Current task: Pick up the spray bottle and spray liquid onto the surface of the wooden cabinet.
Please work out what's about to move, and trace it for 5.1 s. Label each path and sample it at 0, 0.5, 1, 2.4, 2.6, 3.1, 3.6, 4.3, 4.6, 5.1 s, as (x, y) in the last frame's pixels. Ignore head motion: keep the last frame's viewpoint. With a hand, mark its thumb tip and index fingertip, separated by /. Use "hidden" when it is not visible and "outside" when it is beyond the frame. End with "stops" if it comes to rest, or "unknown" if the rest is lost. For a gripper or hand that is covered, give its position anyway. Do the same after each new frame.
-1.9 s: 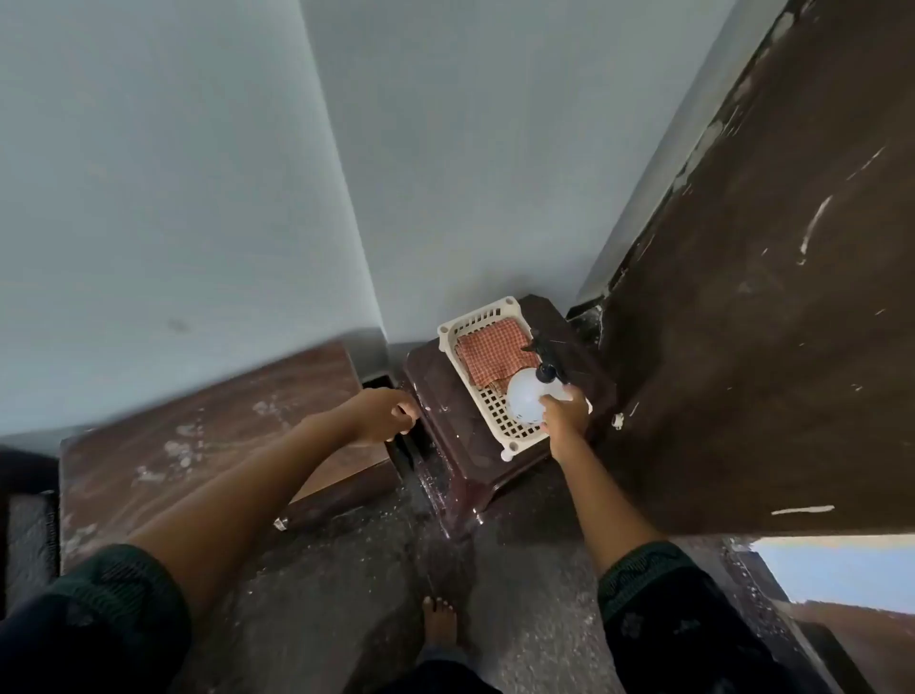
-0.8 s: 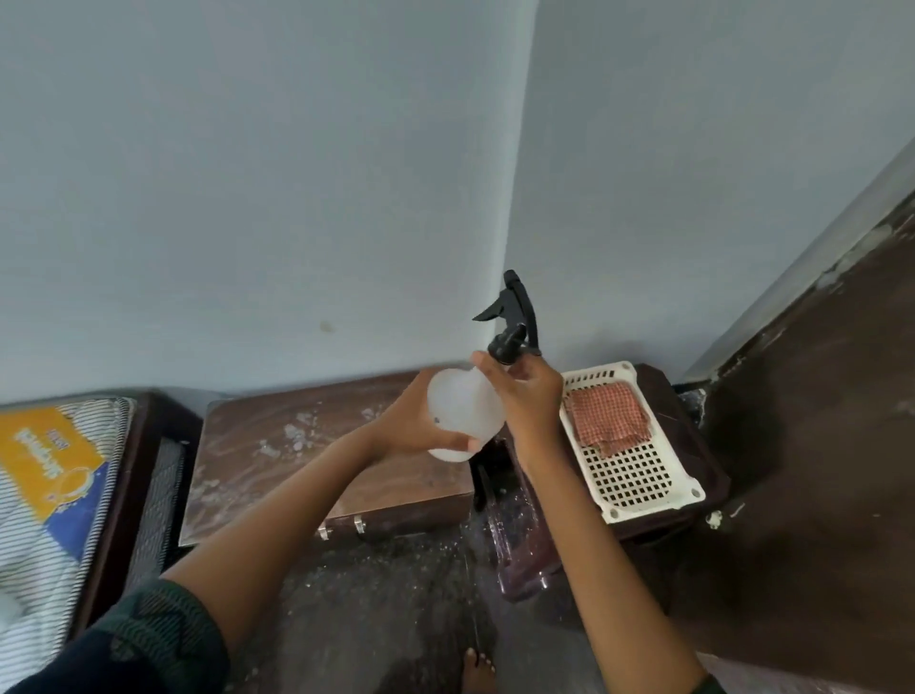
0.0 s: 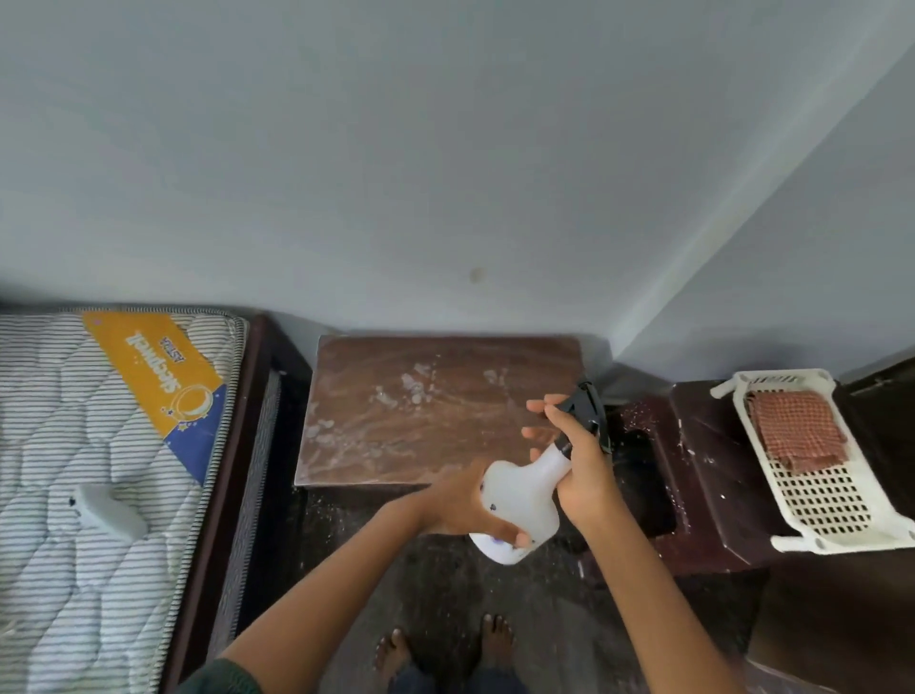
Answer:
white spray bottle with black trigger: (529, 492) (523, 513) (543, 529) (510, 468) (481, 465) (418, 475) (421, 508) (430, 474) (439, 461) (480, 490)
left hand: (529, 537)/(527, 480) (519, 538)/(516, 497) (543, 538)/(534, 518) (511, 469)/(504, 462) (478, 468)/(470, 456) (419, 487)/(404, 470) (425, 520)/(409, 506) (434, 481)/(422, 471) (439, 468)/(425, 452) (477, 499)/(467, 484)
right hand: (540, 414)/(544, 407) (542, 445)/(532, 455) (567, 453)/(552, 470) (521, 391)/(511, 405) (482, 386)/(475, 400) (390, 398)/(388, 414) (363, 446)/(370, 465) (368, 418)/(377, 435) (397, 390)/(399, 411) (448, 417)/(447, 433)

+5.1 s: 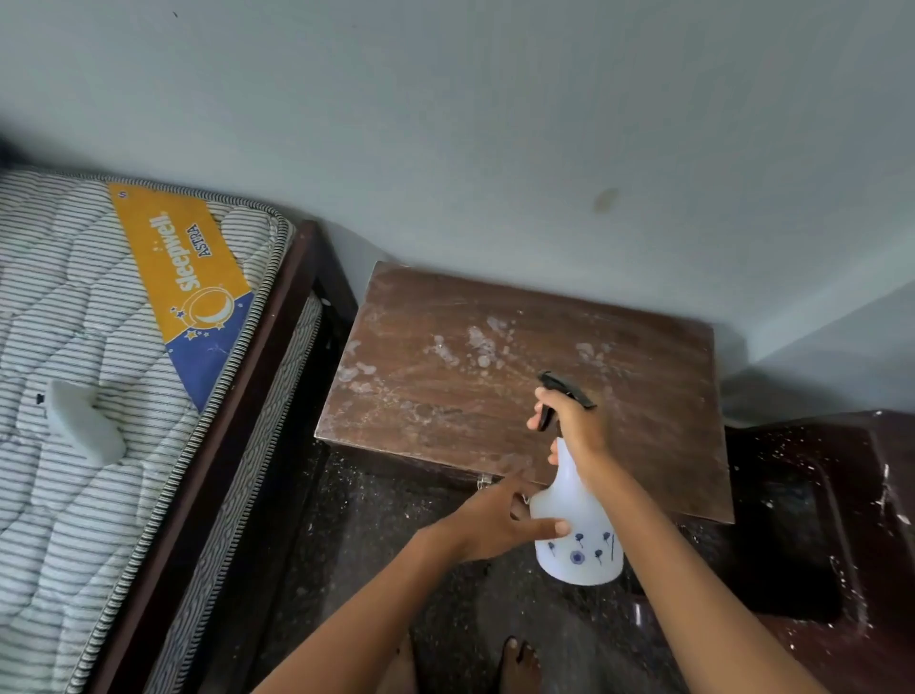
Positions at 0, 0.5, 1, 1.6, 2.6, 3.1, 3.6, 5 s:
white spray bottle with black trigger: (572, 508) (601, 531) (614, 531) (693, 641) (487, 546) (444, 661) (497, 633) (449, 615)
left hand: (569, 521)/(549, 492) (595, 549)/(562, 523) (598, 534)/(587, 522) (681, 635)/(648, 598) (480, 566)/(459, 553) (421, 675)/(416, 638) (488, 659)/(473, 597) (439, 595)/(441, 589)
right hand: (538, 391)/(533, 414) (557, 409)/(557, 436) (613, 409)/(605, 432) (726, 522)/(711, 533) (427, 427)/(429, 458) (416, 525)/(414, 553) (469, 538)/(468, 549) (441, 563)/(434, 572)

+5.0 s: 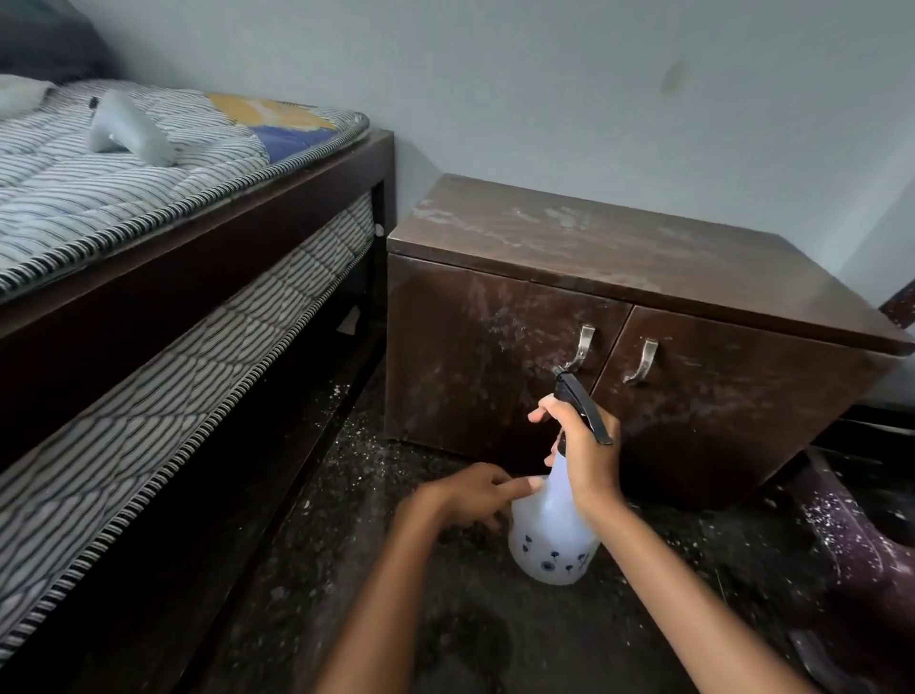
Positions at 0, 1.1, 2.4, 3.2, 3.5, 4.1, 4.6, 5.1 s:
white spray bottle with black trigger: (558, 509) (593, 578) outside (877, 596) (791, 552) (628, 467) (533, 414) (706, 466)
left hand: (540, 475)/(530, 502) (477, 493)/(461, 504) (707, 511)/(691, 515) (714, 495)/(711, 493) (665, 471)/(665, 469) (546, 427)/(547, 422) (446, 389)/(453, 381) (538, 402)/(552, 401)
right hand: (548, 400)/(536, 420) (557, 460)/(552, 481) (809, 565)/(797, 582) outside/(897, 485) (789, 429)/(772, 439) (613, 360)/(604, 373) (489, 309)/(481, 327) (708, 372)/(703, 382)

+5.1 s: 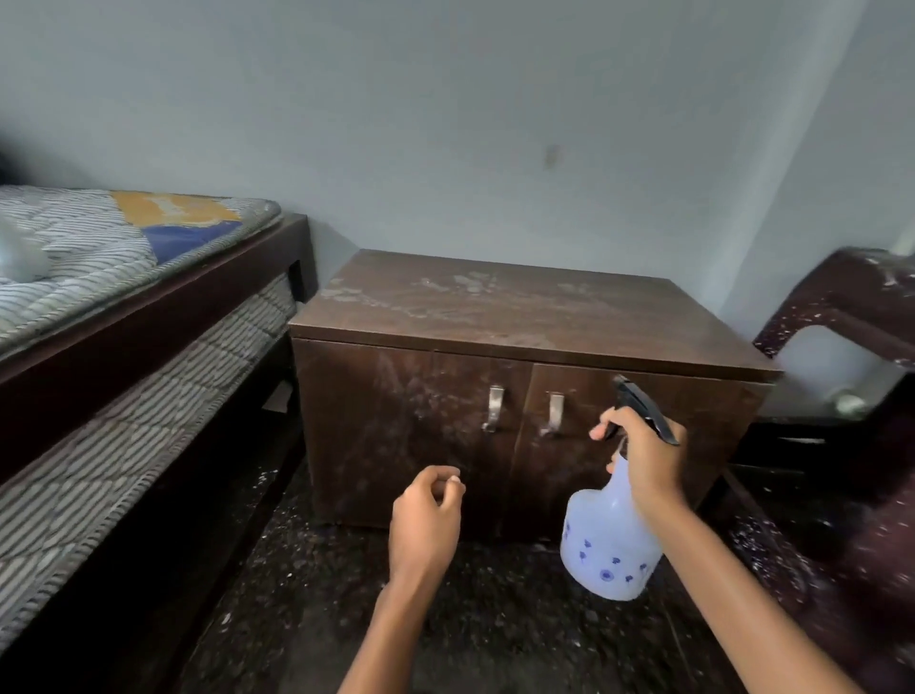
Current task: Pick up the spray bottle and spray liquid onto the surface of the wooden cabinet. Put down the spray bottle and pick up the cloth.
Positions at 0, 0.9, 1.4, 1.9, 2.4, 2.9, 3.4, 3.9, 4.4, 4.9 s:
white spray bottle with black trigger: (615, 518) (738, 626) (736, 596) (849, 394) outside outside outside outside stops
left hand: (451, 473)/(465, 470) (626, 516)/(640, 512) (743, 591)/(671, 481) (887, 473)/(827, 362) outside outside outside outside outside outside
right hand: (605, 423)/(601, 434) (741, 523)/(733, 527) (731, 477)/(710, 477) (855, 265)/(832, 263) outside outside outside outside outside outside

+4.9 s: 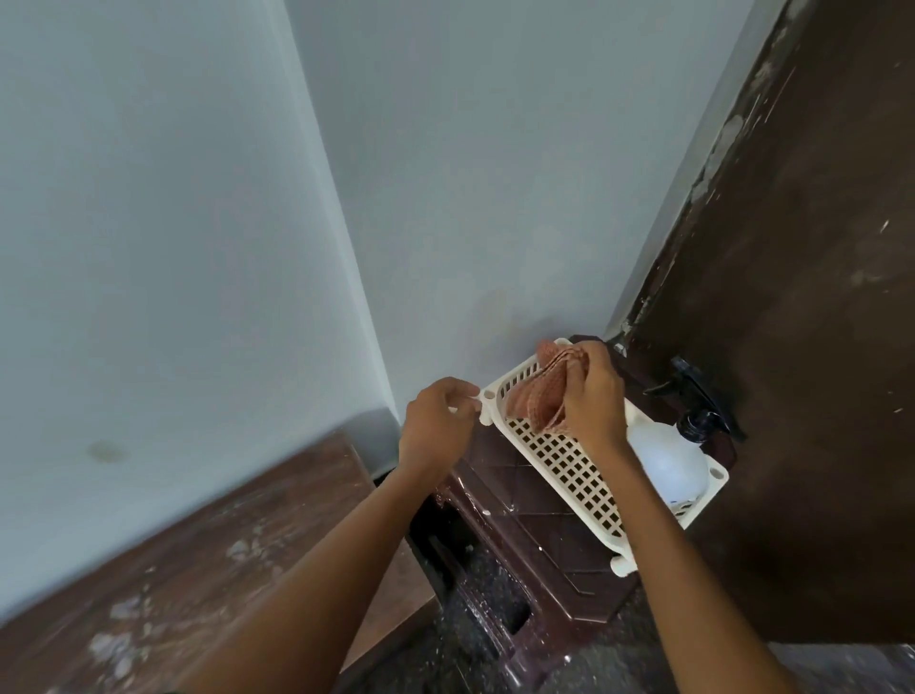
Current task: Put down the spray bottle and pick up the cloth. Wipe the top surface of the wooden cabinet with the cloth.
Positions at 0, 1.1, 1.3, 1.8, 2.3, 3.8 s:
red checkered cloth: (545, 389) outside outside outside outside (376, 605)
left hand: (465, 404)/(483, 395) outside outside outside outside outside/(188, 672)
right hand: (576, 358)/(574, 348) outside outside outside outside/(283, 679) (326, 641)/(341, 588)

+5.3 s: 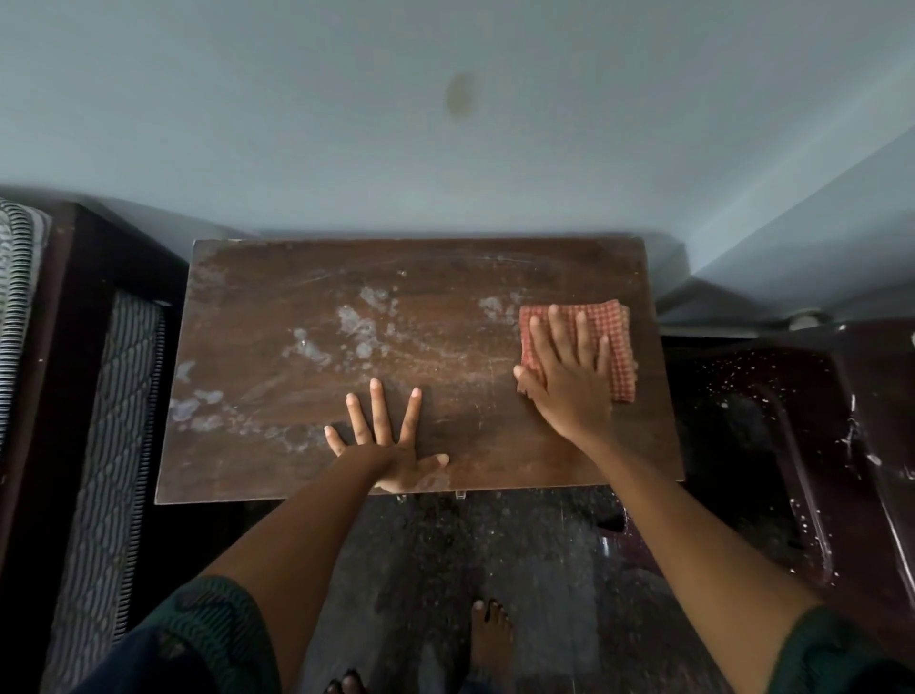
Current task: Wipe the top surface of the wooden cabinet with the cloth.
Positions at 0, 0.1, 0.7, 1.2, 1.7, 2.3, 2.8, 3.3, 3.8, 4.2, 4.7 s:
red checkered cloth: (578, 351) (586, 364) (593, 334) (579, 302) (593, 291) (608, 290) (578, 289) (532, 296) (526, 303) (499, 307) (500, 330)
right hand: (519, 364)/(541, 318) (541, 393)/(548, 345) (552, 364)/(552, 324) (533, 334)/(540, 288) (545, 325)/(555, 275) (574, 316)/(575, 275) (540, 314)/(542, 275) (497, 324)/(495, 284) (494, 336)/(486, 295) (465, 339)/(458, 300) (457, 360)/(457, 315)

